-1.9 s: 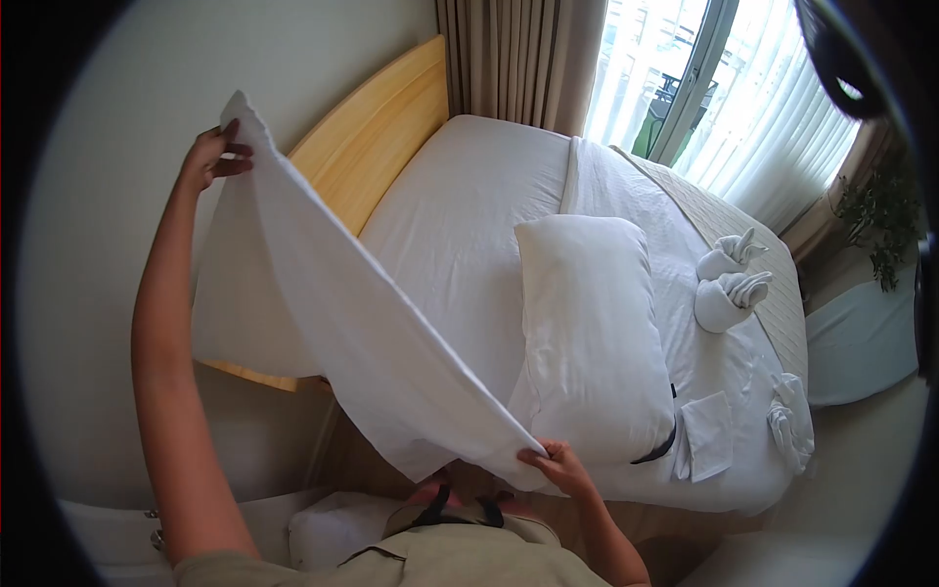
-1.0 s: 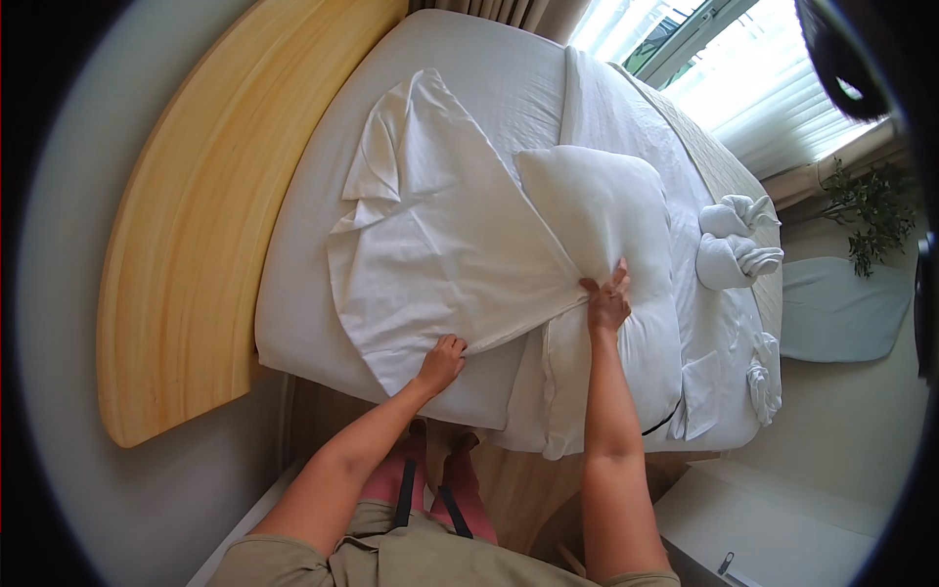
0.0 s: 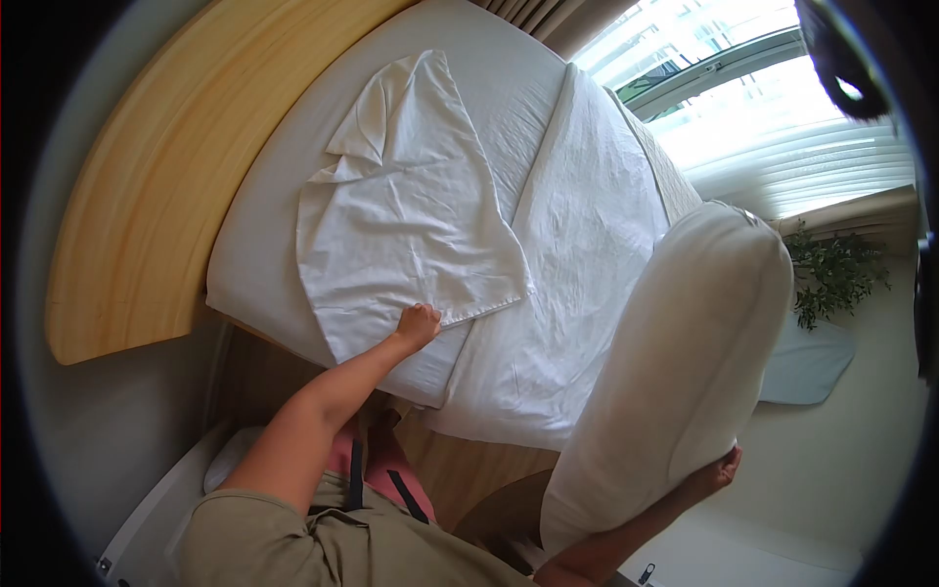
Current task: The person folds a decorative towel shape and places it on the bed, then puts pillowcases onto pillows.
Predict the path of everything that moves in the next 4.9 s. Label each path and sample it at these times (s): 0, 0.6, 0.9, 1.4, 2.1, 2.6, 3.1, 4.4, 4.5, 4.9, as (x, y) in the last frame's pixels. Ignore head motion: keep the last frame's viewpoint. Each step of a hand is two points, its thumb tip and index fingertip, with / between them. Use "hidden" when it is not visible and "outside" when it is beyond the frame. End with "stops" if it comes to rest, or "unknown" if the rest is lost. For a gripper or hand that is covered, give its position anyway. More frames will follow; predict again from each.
white pillowcase: (408, 213) (415, 210) (413, 213) (413, 213) (429, 189) (417, 131) (420, 160) (454, 304) (466, 316) (485, 233)
white pillow with navy trim: (675, 374) (519, 453) (515, 449) (501, 446) (508, 403) (500, 317) (524, 316) (542, 391) (545, 394) (531, 335)
left hand: (436, 321)/(431, 318) (436, 316)/(430, 312) (439, 314)/(434, 315) (439, 314)/(436, 316) (463, 260)/(467, 257) (362, 257)/(354, 230) (394, 336)/(419, 289) (578, 443)/(585, 433) (585, 445)/(599, 428) (446, 320)/(447, 289)
right hand: (726, 443)/(721, 438) (626, 480)/(620, 488) (623, 487)/(618, 494) (614, 489)/(611, 494) (607, 400)/(608, 403) (519, 340)/(524, 327) (392, 303)/(372, 274) (503, 341)/(493, 321) (514, 334)/(506, 315) (493, 308)/(501, 290)

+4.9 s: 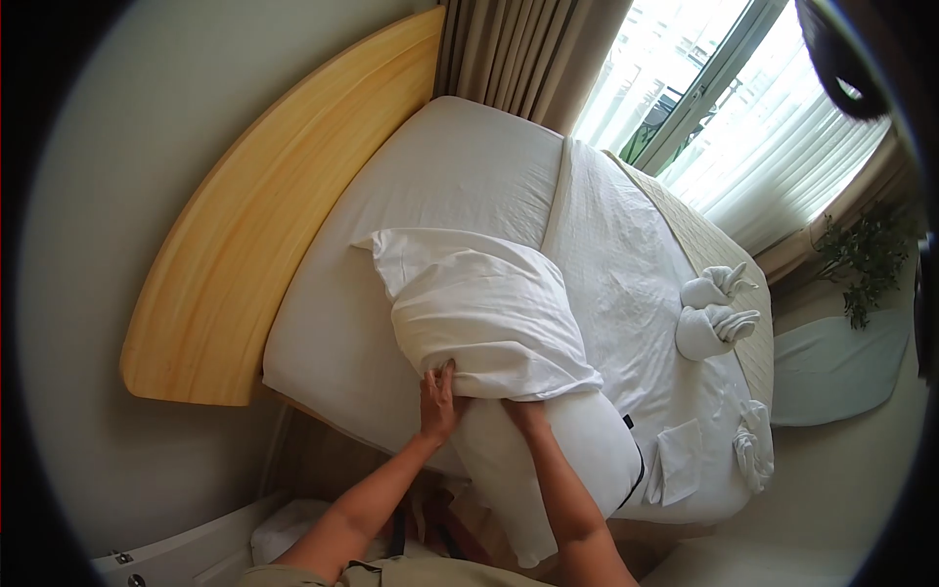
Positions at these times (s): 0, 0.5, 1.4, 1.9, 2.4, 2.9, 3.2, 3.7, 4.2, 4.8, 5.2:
white pillowcase: (481, 311) (471, 328) (813, 477) (415, 352) (408, 358) (377, 376) (361, 388) (349, 402) (390, 404) (424, 326) (407, 363)
white pillow with navy trim: (528, 396) (523, 395) (741, 548) (472, 413) (467, 415) (436, 433) (422, 444) (419, 470) (431, 468) (470, 385) (434, 403)
left hand: (456, 390)/(452, 362) (475, 429)/(473, 419) outside (452, 477)/(458, 476) (512, 399)/(522, 365) (516, 465)/(493, 417) (481, 438)/(484, 422) (422, 430)/(422, 417) (521, 523)/(522, 504) (414, 512)/(429, 502) (455, 513)/(449, 484)
right hand: (499, 378)/(506, 361) (458, 351)/(460, 335) (836, 435)/(846, 415) (450, 422)/(454, 404) (515, 403)/(521, 386) (466, 468)/(474, 440) (436, 488)/(443, 453) (405, 498)/(411, 466) (430, 422)/(435, 393) (443, 352)/(434, 348) (562, 403)/(535, 398)

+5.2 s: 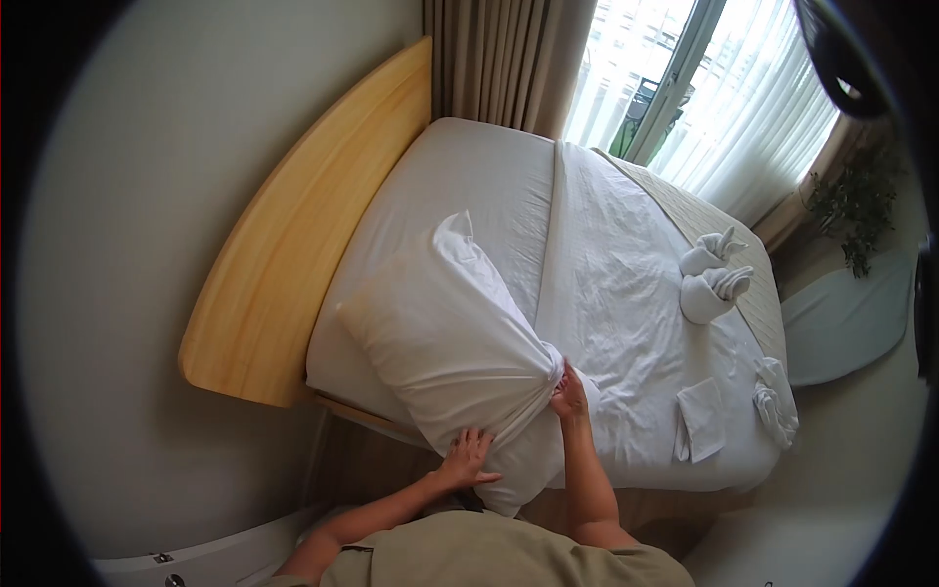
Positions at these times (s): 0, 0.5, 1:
white pillowcase: (443, 335) (450, 320) (464, 254)
white pillow with navy trim: (469, 367) (479, 361) (544, 361)
left hand: (497, 467)/(489, 439) (559, 390)/(551, 365) (519, 209)/(521, 214)
right hand: (578, 356)/(554, 354) (573, 408)/(569, 408) (584, 458)/(598, 405)

